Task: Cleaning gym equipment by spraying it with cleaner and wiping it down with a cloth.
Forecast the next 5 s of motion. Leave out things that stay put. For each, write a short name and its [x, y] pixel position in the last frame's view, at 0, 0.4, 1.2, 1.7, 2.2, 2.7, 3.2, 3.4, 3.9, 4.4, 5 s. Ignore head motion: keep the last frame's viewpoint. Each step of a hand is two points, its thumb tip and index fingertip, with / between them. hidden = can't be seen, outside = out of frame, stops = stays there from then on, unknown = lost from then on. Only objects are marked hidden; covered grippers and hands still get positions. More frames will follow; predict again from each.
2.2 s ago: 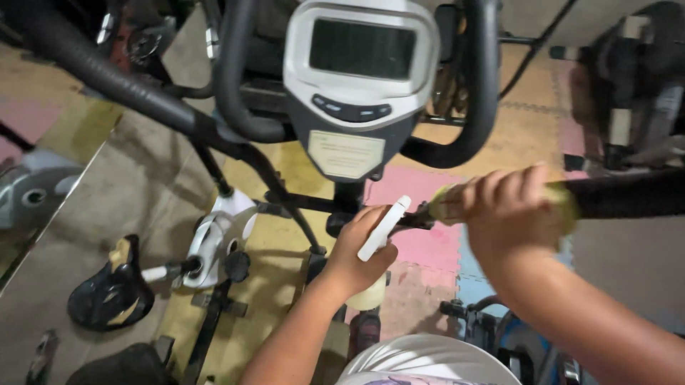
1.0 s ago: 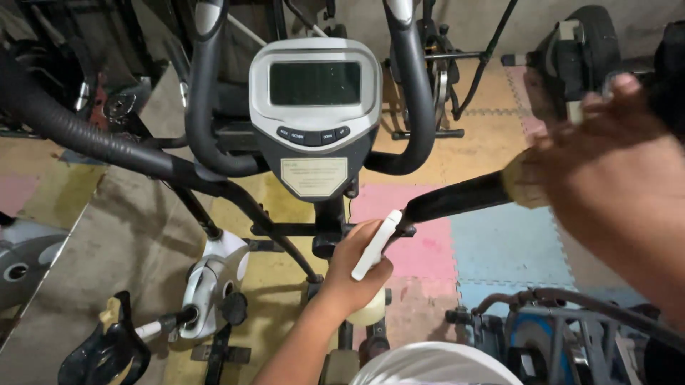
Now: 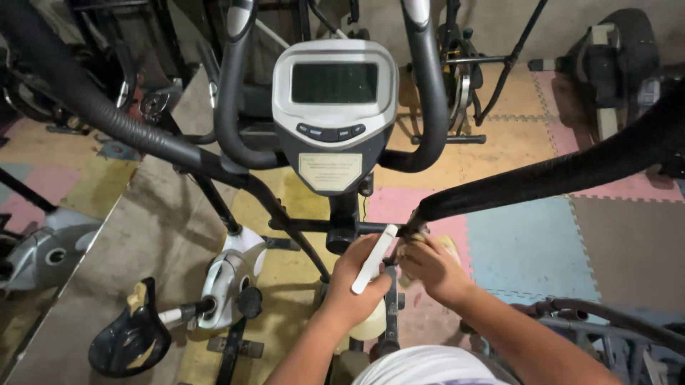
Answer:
spray bottle with white trigger head: [370, 289] [397, 287] [364, 293] [369, 297] [376, 303] [374, 299] [381, 288] [380, 291] [368, 294] [363, 301] [359, 312]
yellowish patterned cleaning cloth: [428, 252] [640, 212] [409, 241] [422, 252] [418, 251] [412, 223] [433, 293] [421, 292] [394, 280] [384, 234] [385, 232]
left hand: [386, 274]/[390, 239] [412, 272]/[424, 235] [375, 279]/[379, 244] [381, 285]/[387, 255] [389, 289]/[393, 262] [387, 288]/[386, 262] [391, 268]/[391, 249] [386, 269]/[385, 258] [375, 273]/[371, 257] [367, 282]/[357, 266] [365, 297]/[360, 274]
right hand: [414, 265]/[407, 258] outside/[632, 129] [407, 231]/[414, 219] [420, 254]/[421, 250] [425, 247]/[430, 235] [413, 235]/[414, 234] [449, 304]/[433, 281] [441, 304]/[422, 280] [412, 289]/[399, 269] [374, 246]/[366, 225] [370, 236]/[374, 230]

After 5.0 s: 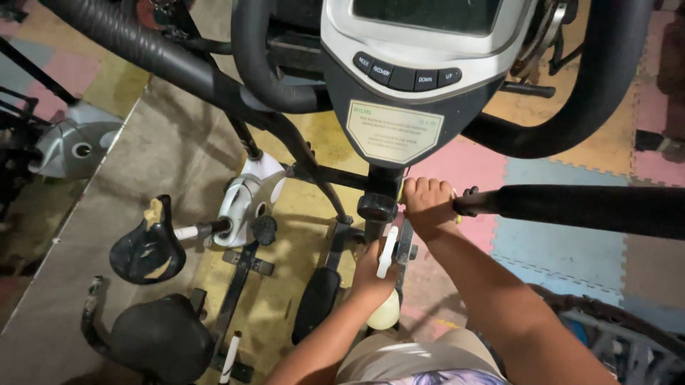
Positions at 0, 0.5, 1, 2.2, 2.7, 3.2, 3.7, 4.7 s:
spray bottle with white trigger head: [384, 280] [395, 281] [397, 285] [409, 256] [416, 261] [427, 273] [432, 271] [394, 272]
yellowish patterned cleaning cloth: [428, 196] [433, 205] [425, 192] [429, 195] [471, 236] [465, 216] [474, 226] [478, 283]
left hand: [394, 266]/[392, 240] [406, 268]/[405, 237] [407, 274]/[411, 246] [420, 241]/[419, 216] [428, 240]/[418, 218] [437, 259]/[432, 232] [443, 259]/[437, 226] [398, 258]/[381, 229]
right hand: [410, 198]/[416, 191] [421, 233]/[420, 203] [411, 196]/[419, 190] [413, 205]/[418, 185] [472, 244]/[458, 231] [450, 221]/[461, 198] [474, 227]/[472, 205] [471, 271]/[495, 265]

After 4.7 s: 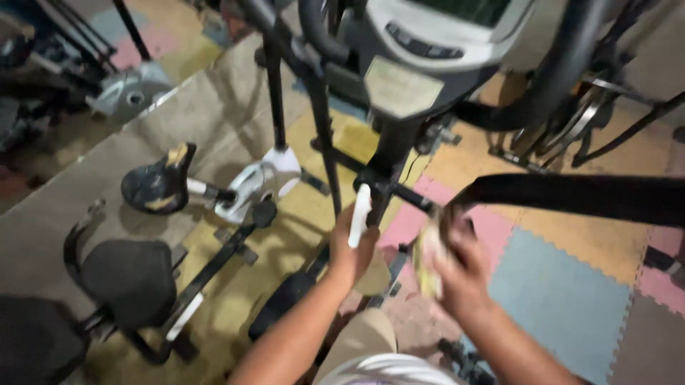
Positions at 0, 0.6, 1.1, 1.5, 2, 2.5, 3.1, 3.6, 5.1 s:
spray bottle with white trigger head: [365, 243] [324, 255] [335, 255] [335, 255] [337, 258] [344, 266] [333, 284] [332, 291] [345, 291]
yellowish patterned cleaning cloth: [435, 255] [391, 167] [379, 173] [383, 173] [375, 175] [380, 183] [383, 188] [377, 178] [391, 305]
left hand: [372, 231]/[366, 200] [327, 240]/[318, 214] [341, 241]/[331, 216] [339, 242]/[328, 217] [343, 244]/[331, 217] [351, 253]/[344, 224] [338, 269]/[330, 238] [341, 277]/[333, 245] [354, 278]/[344, 256]
right hand: [432, 246]/[453, 237] [329, 197]/[354, 184] [362, 204]/[348, 188] [361, 203]/[346, 173] [351, 188]/[347, 176] [348, 186]/[352, 179] [364, 194]/[355, 174] [356, 169]/[355, 158] [385, 299]/[379, 279]

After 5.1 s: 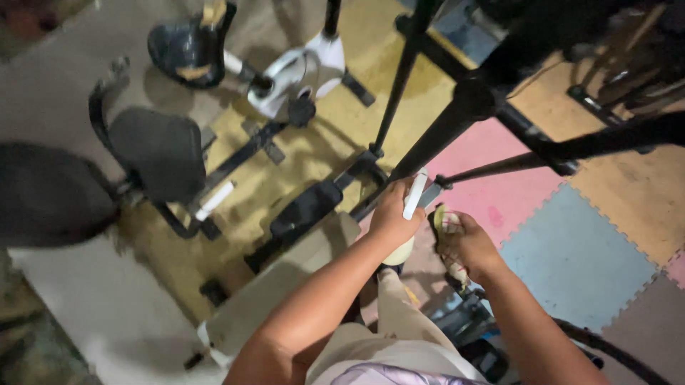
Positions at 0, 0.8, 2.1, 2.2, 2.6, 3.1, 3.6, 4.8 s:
spray bottle with white trigger head: [405, 219] [367, 200] [362, 208] [361, 211] [363, 215] [363, 232] [388, 223] [421, 218]
yellowish patterned cleaning cloth: [448, 244] [428, 148] [395, 159] [392, 163] [395, 167] [415, 152] [468, 147] [514, 124]
left hand: [418, 208]/[412, 181] [382, 196]/[375, 176] [377, 208]/[368, 186] [375, 211]/[367, 192] [377, 214]/[369, 193] [378, 229]/[370, 204] [395, 214]/[396, 187] [432, 208]/[436, 177]
right hand: [444, 236]/[439, 213] [419, 158]/[411, 139] [402, 174]/[386, 161] [395, 177]/[384, 163] [398, 180]/[390, 166] [420, 167]/[410, 151] [460, 148]/[468, 133] [499, 157]/[522, 111]

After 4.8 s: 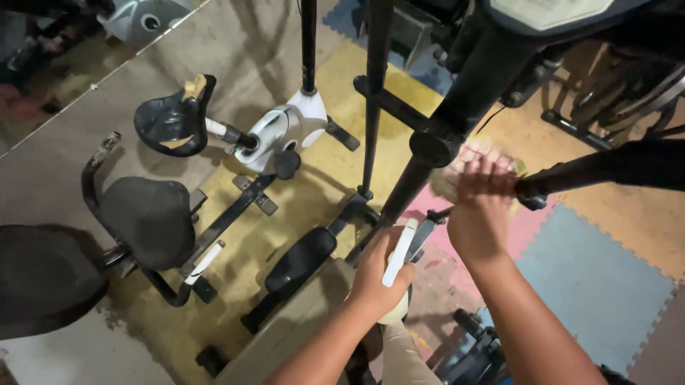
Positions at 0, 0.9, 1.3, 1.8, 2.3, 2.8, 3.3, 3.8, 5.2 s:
spray bottle with white trigger head: [395, 276] [403, 258] [385, 247] [371, 240] [348, 232] [335, 263] [341, 261] [358, 232] [412, 196]
yellowish patterned cleaning cloth: [474, 171] [491, 162] [464, 96] [443, 130] [445, 159] [404, 235] [394, 225] [395, 187] [466, 119]
left hand: [405, 263]/[405, 231] [416, 242]/[412, 203] [402, 233]/[390, 189] [388, 226]/[376, 185] [358, 219]/[344, 183] [346, 251]/[330, 224] [357, 255]/[352, 222] [372, 227]/[370, 194] [436, 184]/[431, 138]
right hand: [467, 203]/[478, 159] [484, 179]/[498, 146] [438, 119]/[472, 77] [425, 173]/[417, 124] [411, 192]/[408, 177] [408, 243]/[394, 223] [393, 211]/[388, 211] [401, 198]/[394, 185] [434, 161]/[423, 141]

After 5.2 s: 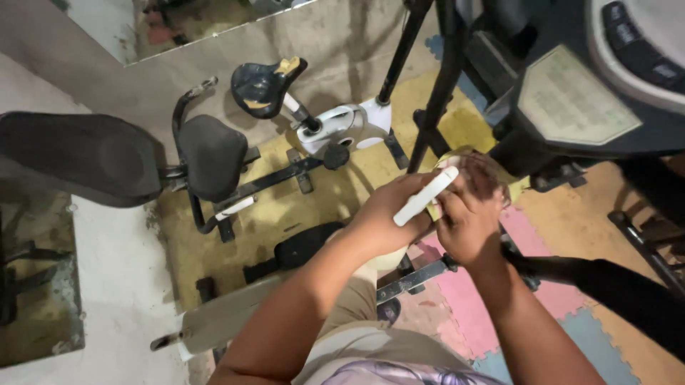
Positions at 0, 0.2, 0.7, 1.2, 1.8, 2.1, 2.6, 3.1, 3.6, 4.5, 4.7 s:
spray bottle with white trigger head: [405, 219] [384, 225] [387, 219] [405, 154] [410, 119] [374, 69] [347, 16] [343, 20] outside outside outside
yellowish patterned cleaning cloth: [478, 176] [473, 176] [474, 185] [478, 175] [507, 156] [446, 131] outside outside [458, 7] [450, 1] outside
left hand: [427, 218]/[440, 180] [402, 220]/[415, 181] [403, 218]/[424, 186] [420, 166]/[450, 148] [426, 129]/[444, 127] [383, 78]/[424, 75] [361, 18]/[394, 14] [350, 24]/[386, 19] outside outside outside
right hand: [438, 200]/[435, 180] [432, 206]/[433, 189] [432, 203]/[439, 171] [443, 170]/[455, 162] [505, 181]/[526, 182] [446, 143]/[461, 129] outside outside outside outside outside

